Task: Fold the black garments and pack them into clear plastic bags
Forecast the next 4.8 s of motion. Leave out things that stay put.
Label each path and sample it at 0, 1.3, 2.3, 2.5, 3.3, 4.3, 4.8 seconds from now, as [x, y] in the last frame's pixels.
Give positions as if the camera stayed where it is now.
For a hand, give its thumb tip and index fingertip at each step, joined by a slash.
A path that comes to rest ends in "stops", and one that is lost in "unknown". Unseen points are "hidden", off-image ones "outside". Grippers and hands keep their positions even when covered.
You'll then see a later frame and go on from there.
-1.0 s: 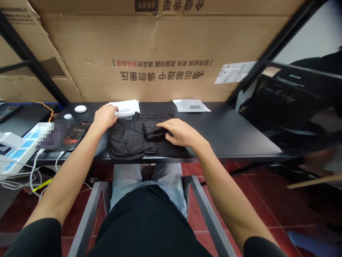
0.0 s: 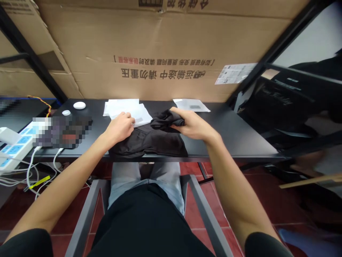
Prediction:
black garment: [167, 120] [147, 123] hidden hidden hidden hidden hidden
clear plastic bag: [136, 115] [148, 113] [147, 128] [152, 126] [146, 129] [189, 102] [193, 101]
left hand: [132, 123]/[134, 124] [135, 117]/[137, 118] [138, 132]/[134, 143] [144, 136]/[133, 144] [136, 128]/[127, 136] [105, 126]/[96, 116] [112, 114]/[106, 104]
right hand: [171, 125]/[166, 120] [159, 122]/[145, 114] [149, 138]/[147, 138] [140, 140]/[139, 142] [160, 135]/[152, 122] [193, 109]/[190, 99] [177, 115]/[174, 106]

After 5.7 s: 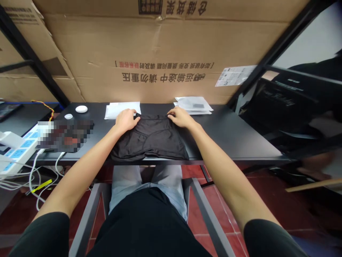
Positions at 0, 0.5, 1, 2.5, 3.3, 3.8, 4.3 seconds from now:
black garment: [151, 138] [151, 137] [151, 135] [151, 141] [146, 131] [138, 132] [142, 128]
left hand: [138, 117]/[136, 112] [137, 114]/[138, 112] [138, 115]/[140, 111] [119, 154]/[122, 155] [127, 125]/[130, 123] [111, 139]/[116, 131] [115, 126]/[118, 124]
right hand: [167, 115]/[166, 114] [168, 114]/[167, 114] [172, 115]/[171, 115] [182, 149]/[177, 149] [168, 124]/[164, 119] [154, 136]/[145, 128] [137, 144]/[132, 135]

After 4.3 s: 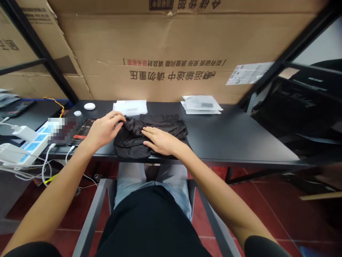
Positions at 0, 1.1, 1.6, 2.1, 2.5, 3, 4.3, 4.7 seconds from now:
black garment: [151, 126] [155, 132] [166, 133] [165, 130] [166, 127] [173, 130] [196, 117] [158, 144]
clear plastic bag: [130, 107] [130, 107] [130, 107] [130, 107] [130, 107] [135, 107] [160, 131] [165, 127]
left hand: [122, 124]/[126, 122] [145, 136]/[141, 134] [163, 125]/[166, 123] [163, 131]/[154, 133] [164, 122]/[159, 121] [141, 113]/[142, 111] [155, 136]/[156, 138] [153, 134]/[154, 134]
right hand: [144, 142]/[139, 133] [169, 136]/[161, 135] [172, 134]/[165, 131] [177, 135]/[168, 132] [172, 138]/[166, 129] [184, 137]/[171, 119] [190, 122]/[201, 110] [167, 145]/[153, 136]

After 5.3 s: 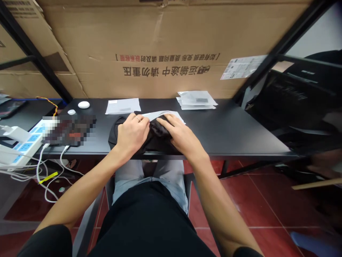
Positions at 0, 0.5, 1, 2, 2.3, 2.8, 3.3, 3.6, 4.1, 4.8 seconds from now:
black garment: [152, 145] [152, 145] [152, 145] [152, 145] [152, 145] [152, 145] [152, 145] [152, 145] [152, 145] [150, 131]
clear plastic bag: [159, 115] [162, 118] [154, 123] [157, 120] [152, 120] [153, 120] [162, 109] [201, 71] [193, 95] [198, 95]
left hand: [148, 123]/[148, 123] [154, 126]/[156, 129] [146, 131]/[141, 140] [155, 129]/[145, 136] [150, 126]/[141, 134] [136, 115]/[127, 124] [151, 128]/[152, 134] [145, 137]/[148, 129] [144, 137]/[149, 129] [136, 112]/[138, 112]
right hand: [174, 133]/[154, 119] [166, 132]/[163, 123] [160, 136]/[158, 130] [152, 135]/[147, 136] [156, 132]/[151, 131] [177, 125]/[172, 122] [172, 116]/[167, 105] [211, 80]/[206, 66] [197, 99]/[194, 91] [166, 112]/[163, 110]

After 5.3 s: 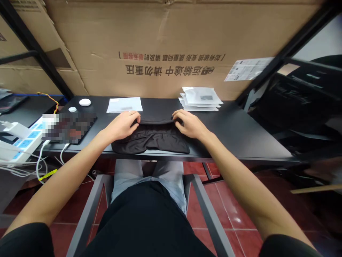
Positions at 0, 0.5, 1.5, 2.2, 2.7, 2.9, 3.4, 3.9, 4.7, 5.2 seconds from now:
black garment: [152, 137] [152, 138] [150, 131] [150, 130] [149, 131] [159, 130] [155, 130] [152, 127] [159, 132] [148, 127]
left hand: [137, 124]/[140, 123] [130, 161]/[138, 135] [121, 126]/[112, 129] [119, 129]/[114, 129] [134, 121]/[132, 113] [145, 127]/[146, 120] [146, 137]/[139, 126] [135, 129]/[134, 128] [146, 128]/[140, 129] [151, 124]/[148, 121]
right hand: [176, 122]/[171, 121] [178, 164]/[171, 134] [177, 122]/[187, 127] [134, 150]/[135, 132] [155, 134]/[148, 124] [165, 129]/[158, 120] [160, 137]/[154, 139] [147, 145]/[141, 138] [166, 140]/[157, 132] [158, 141]/[154, 130]

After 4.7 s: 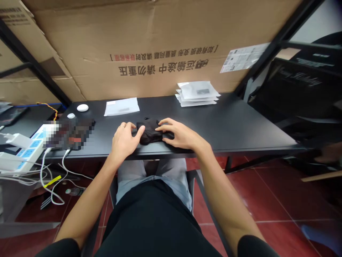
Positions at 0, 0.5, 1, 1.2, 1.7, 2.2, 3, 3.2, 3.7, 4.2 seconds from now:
black garment: [151, 131] [145, 127] [160, 130] [160, 130] [168, 124] [158, 139] [163, 132] [156, 131] [154, 132] hidden
clear plastic bag: [122, 106] [122, 106] [122, 106] [123, 108] [133, 112] [153, 123] [158, 121] [158, 119] [154, 123] [152, 123]
left hand: [143, 128]/[138, 130] [147, 124]/[144, 121] [130, 120]/[129, 116] [116, 114]/[118, 108] [128, 118]/[129, 116] [144, 133]/[150, 132] [154, 130]/[158, 127] [150, 128]/[149, 124] [143, 130]/[138, 139] [144, 135]/[137, 141]
right hand: [165, 138]/[155, 132] [156, 140]/[151, 130] [165, 133]/[153, 122] [167, 133]/[155, 120] [172, 128]/[164, 116] [156, 143]/[149, 132] [167, 131]/[163, 127] [160, 134]/[153, 129] [153, 135]/[159, 139] [145, 138]/[143, 140]

